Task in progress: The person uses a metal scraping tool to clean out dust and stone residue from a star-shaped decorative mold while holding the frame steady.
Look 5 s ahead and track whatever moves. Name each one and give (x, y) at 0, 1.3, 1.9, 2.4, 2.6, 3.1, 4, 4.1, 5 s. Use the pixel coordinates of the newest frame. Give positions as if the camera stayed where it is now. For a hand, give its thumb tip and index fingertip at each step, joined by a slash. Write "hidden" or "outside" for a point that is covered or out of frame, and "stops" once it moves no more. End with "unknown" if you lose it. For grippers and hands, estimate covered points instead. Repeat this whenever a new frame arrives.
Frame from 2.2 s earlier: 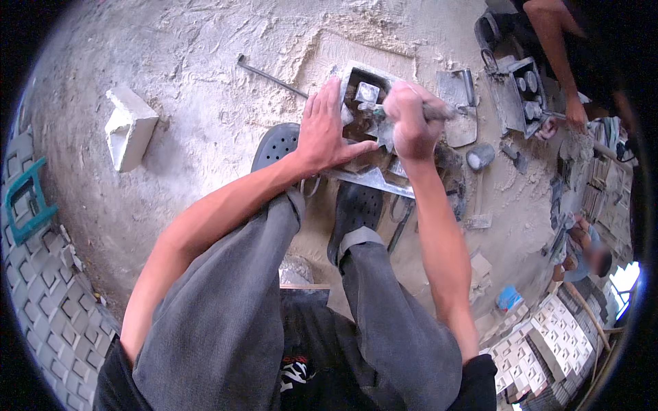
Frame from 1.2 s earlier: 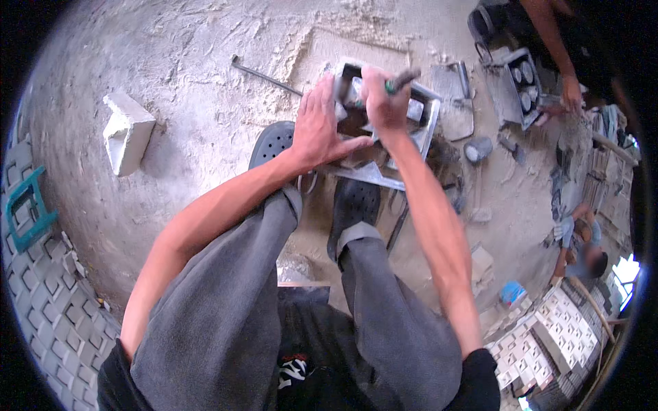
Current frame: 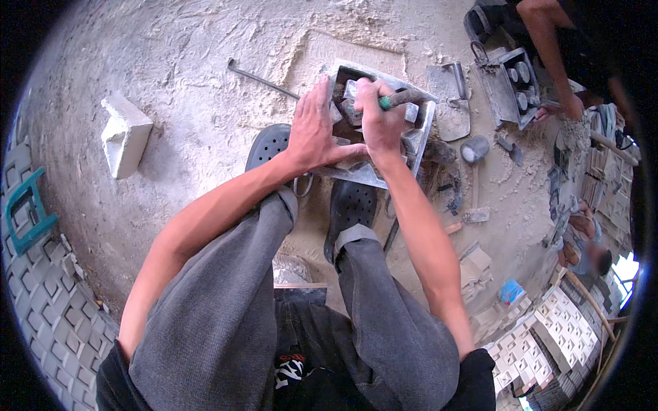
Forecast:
metal hammer-like tool with green-wrapped handle: (385, 102) (388, 105) (393, 130) (412, 120) (392, 133) (385, 134) (374, 125) (375, 120) (362, 153)
right hand: (365, 78)/(364, 106) (373, 77)/(370, 105) (379, 96)/(370, 117) (410, 85)/(409, 111) (374, 103)/(366, 121) (370, 110)/(373, 134) (357, 110)/(361, 132) (357, 106)/(363, 129) (338, 140)/(341, 157)

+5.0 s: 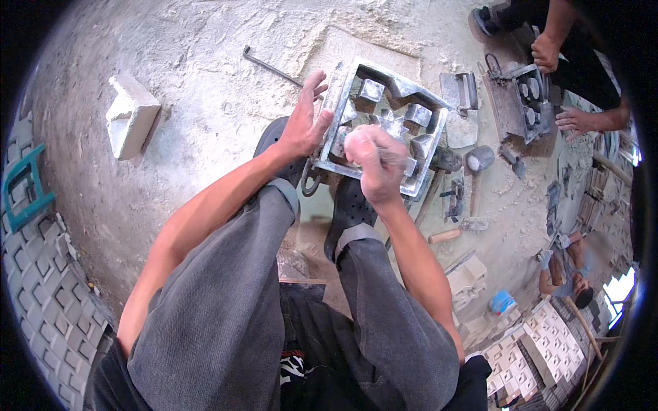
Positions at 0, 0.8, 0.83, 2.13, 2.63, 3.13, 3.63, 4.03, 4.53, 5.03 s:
metal hammer-like tool with green-wrapped handle: (378, 152) (339, 179) (332, 182) (316, 164) (307, 161) (327, 151) (351, 155) (401, 140) (397, 76) (397, 68)
left hand: (333, 112)/(319, 72) (320, 97)/(319, 72) (320, 96)/(321, 72) (328, 99)/(330, 82) (328, 107)/(328, 86) (330, 108)/(328, 86) (334, 109)/(335, 90) (336, 110)/(338, 90) (369, 137)/(338, 79) (366, 145)/(330, 80)
right hand: (356, 137)/(357, 154) (309, 148)/(323, 172) (309, 148)/(322, 171) (289, 154)/(307, 167) (270, 170)/(272, 170) (296, 141)/(308, 157) (324, 133)/(332, 153) (386, 117)/(381, 141) (386, 52)/(387, 79) (387, 41)/(388, 70)

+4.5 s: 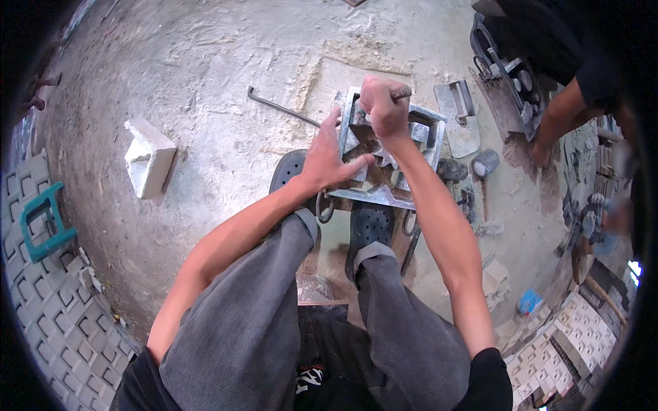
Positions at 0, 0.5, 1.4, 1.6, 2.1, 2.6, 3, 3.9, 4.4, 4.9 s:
metal hammer-like tool with green-wrapped handle: (382, 101) (381, 93) (387, 93) (373, 112) (390, 122) (388, 127) (377, 126) (379, 129) (378, 131) (371, 128)
left hand: (369, 160)/(333, 110) (368, 169)/(326, 112) (368, 169)/(325, 112) (369, 171)/(326, 115) (367, 169)/(325, 112) (366, 169)/(327, 112) (360, 161)/(331, 95) (391, 92)/(373, 126) (389, 102)/(368, 126) (379, 93)/(355, 119)
right hand: (369, 80)/(374, 105) (368, 69)/(373, 97) (365, 72)/(373, 98) (354, 95)/(363, 115) (369, 112)/(367, 128) (369, 106)/(371, 131) (354, 114)/(355, 124) (412, 156)/(429, 151) stops

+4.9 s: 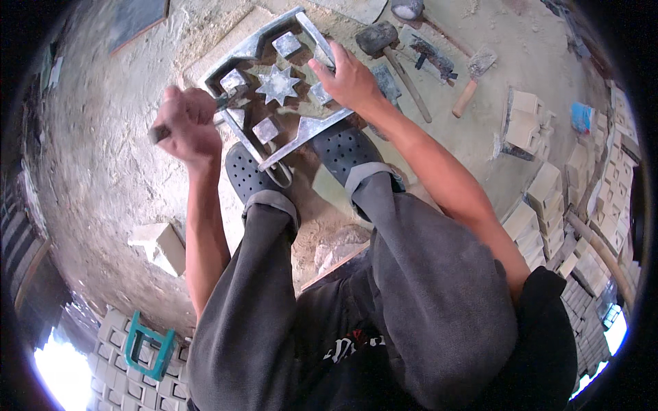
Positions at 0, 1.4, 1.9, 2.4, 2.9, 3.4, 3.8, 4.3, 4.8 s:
metal hammer-like tool with green-wrapped handle: (197, 113) (210, 109) (212, 113) (197, 131) (225, 131) (220, 118) (217, 128) (237, 129) (245, 144)
left hand: (163, 94)/(180, 123) (213, 83)/(216, 111) (217, 87)/(222, 116) (200, 97)/(212, 125) (224, 107)/(230, 129) (222, 94)/(233, 119) (220, 102)/(230, 125) (244, 101)/(253, 125) (269, 120)/(266, 138)

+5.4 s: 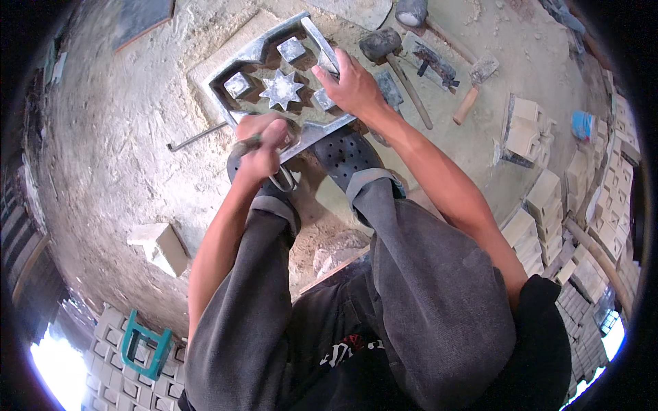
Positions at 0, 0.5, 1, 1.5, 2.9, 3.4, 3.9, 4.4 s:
metal hammer-like tool with green-wrapped handle: (259, 140) (256, 127) (252, 140) (198, 132) (225, 121) (216, 117) (210, 115) (220, 127)
left hand: (277, 123)/(275, 139) (273, 109)/(272, 128) (274, 115)/(271, 139) (190, 109)/(197, 140) (229, 98)/(242, 122) (215, 88)/(235, 115) (203, 82)/(224, 109) (218, 97)/(234, 123)

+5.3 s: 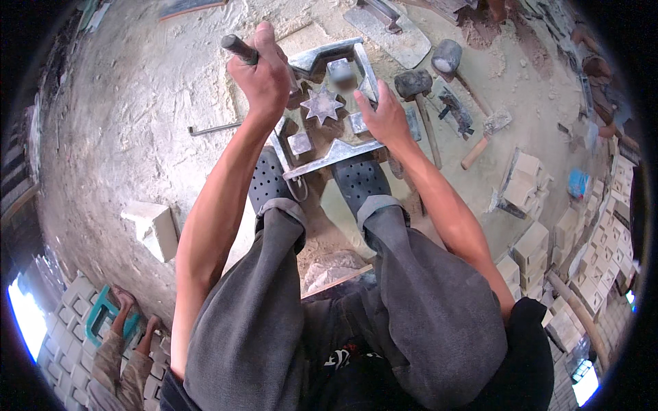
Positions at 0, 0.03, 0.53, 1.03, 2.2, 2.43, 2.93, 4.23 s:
metal hammer-like tool with green-wrapped handle: (262, 64) (262, 63) (293, 64) (304, 55) (233, 74) (243, 79) (217, 71) (330, 84)
left hand: (266, 23)/(278, 58) (265, 25)/(277, 58) (240, 66)/(263, 43) (318, 122)/(253, 101) (314, 122)/(254, 106) (319, 120)/(261, 102) (312, 119)/(254, 105) (283, 117)/(252, 105)
right hand: (358, 96)/(378, 83) (358, 96)/(378, 83) (273, 75)/(282, 57) (275, 33)/(302, 63) (204, 72)/(230, 77) (215, 77)/(236, 79) (186, 76)/(209, 73) (301, 68)/(334, 93)

